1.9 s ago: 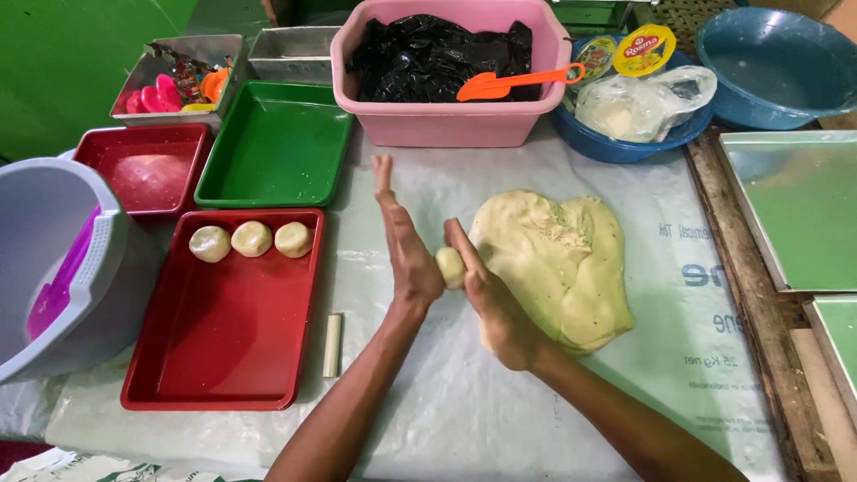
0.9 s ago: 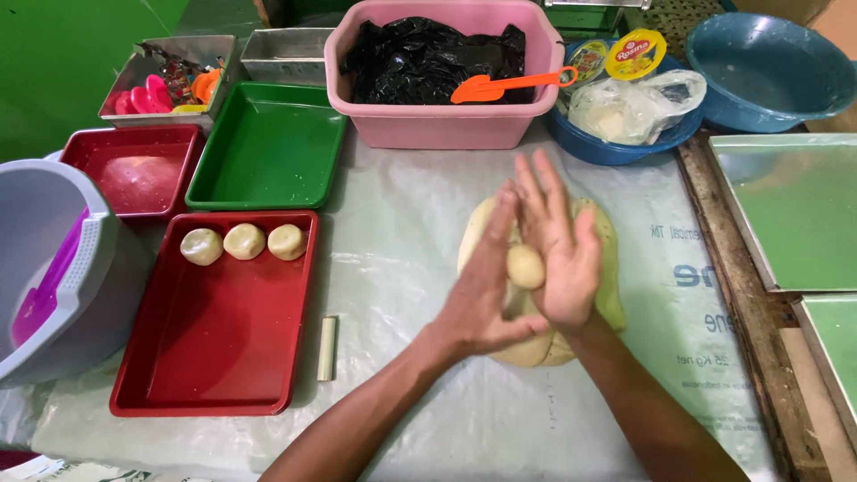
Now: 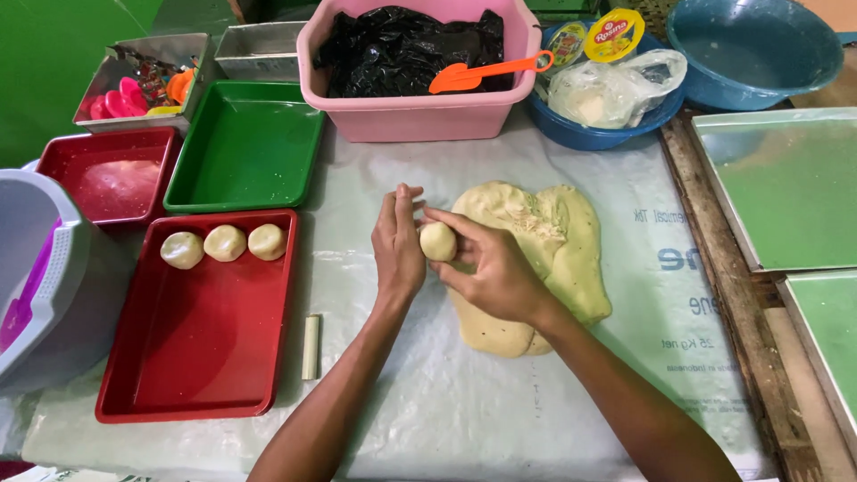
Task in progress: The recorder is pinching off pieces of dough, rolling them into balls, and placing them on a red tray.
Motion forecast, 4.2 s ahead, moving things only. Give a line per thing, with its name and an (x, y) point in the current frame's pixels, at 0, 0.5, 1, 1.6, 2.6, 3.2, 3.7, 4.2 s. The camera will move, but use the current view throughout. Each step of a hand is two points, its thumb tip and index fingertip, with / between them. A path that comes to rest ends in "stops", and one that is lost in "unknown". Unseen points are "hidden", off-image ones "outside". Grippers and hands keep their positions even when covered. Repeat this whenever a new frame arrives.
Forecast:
small pale dough ball: (438, 241) (451, 233) (454, 235) (469, 245) (468, 249) (477, 239) (452, 229) (439, 240)
left hand: (402, 190)/(422, 193) (476, 226)/(475, 245) (460, 214)/(469, 238) (479, 245)/(453, 196) (472, 242)/(447, 195) (489, 247)/(455, 197) (493, 251)/(470, 203) (479, 259)/(460, 207)
right hand: (432, 272)/(425, 208) (443, 242)/(449, 213) (436, 254)/(438, 215) (437, 258)/(450, 239) (440, 268)/(431, 234) (443, 253)/(450, 232) (443, 251)/(442, 208) (452, 244)/(434, 220)

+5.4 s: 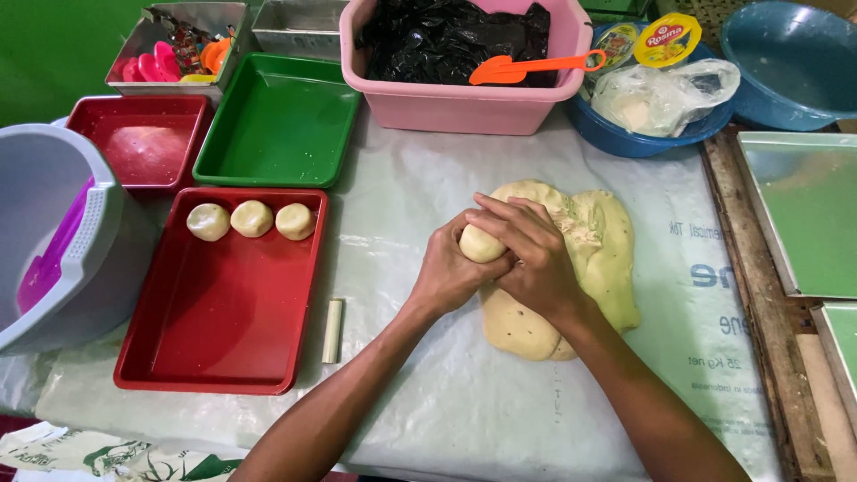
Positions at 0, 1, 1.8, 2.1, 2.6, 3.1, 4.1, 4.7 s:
small pale dough ball: (482, 242) (474, 240) (506, 241) (504, 250) (504, 251) (501, 237) (506, 251) (489, 231)
left hand: (522, 261)/(504, 234) (486, 228)/(471, 195) (507, 243)/(477, 197) (510, 246)/(482, 186) (503, 241)/(478, 189) (497, 240)/(461, 178) (508, 254)/(481, 195) (479, 217)/(469, 192)
right hand: (489, 242)/(465, 217) (461, 264)/(465, 218) (475, 252)/(489, 233) (473, 268)/(472, 232) (470, 264)/(469, 219) (477, 256)/(485, 220) (472, 262)/(480, 242) (472, 254)/(481, 207)

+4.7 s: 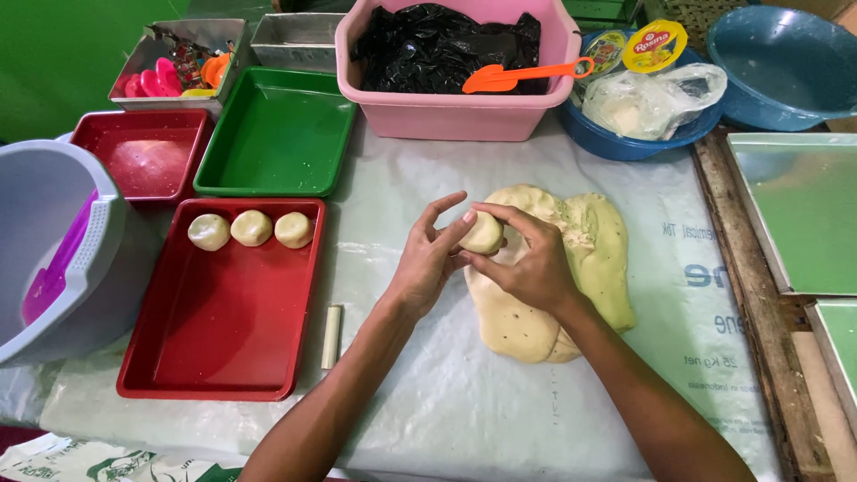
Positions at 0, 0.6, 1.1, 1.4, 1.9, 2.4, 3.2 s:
small pale dough ball: (481, 233) (465, 232) (459, 245) (463, 254) (477, 255) (496, 253) (468, 238)
left hand: (470, 219)/(460, 196) (497, 253)/(465, 189) (486, 238)/(471, 193) (482, 226)/(465, 193) (485, 258)/(439, 178) (496, 258)/(465, 192) (488, 249)/(442, 180)
right hand: (464, 256)/(472, 210) (472, 253)/(463, 208) (465, 273)/(454, 221) (456, 274)/(460, 234) (458, 278)/(454, 234) (466, 267)/(468, 233) (465, 261)/(457, 218)

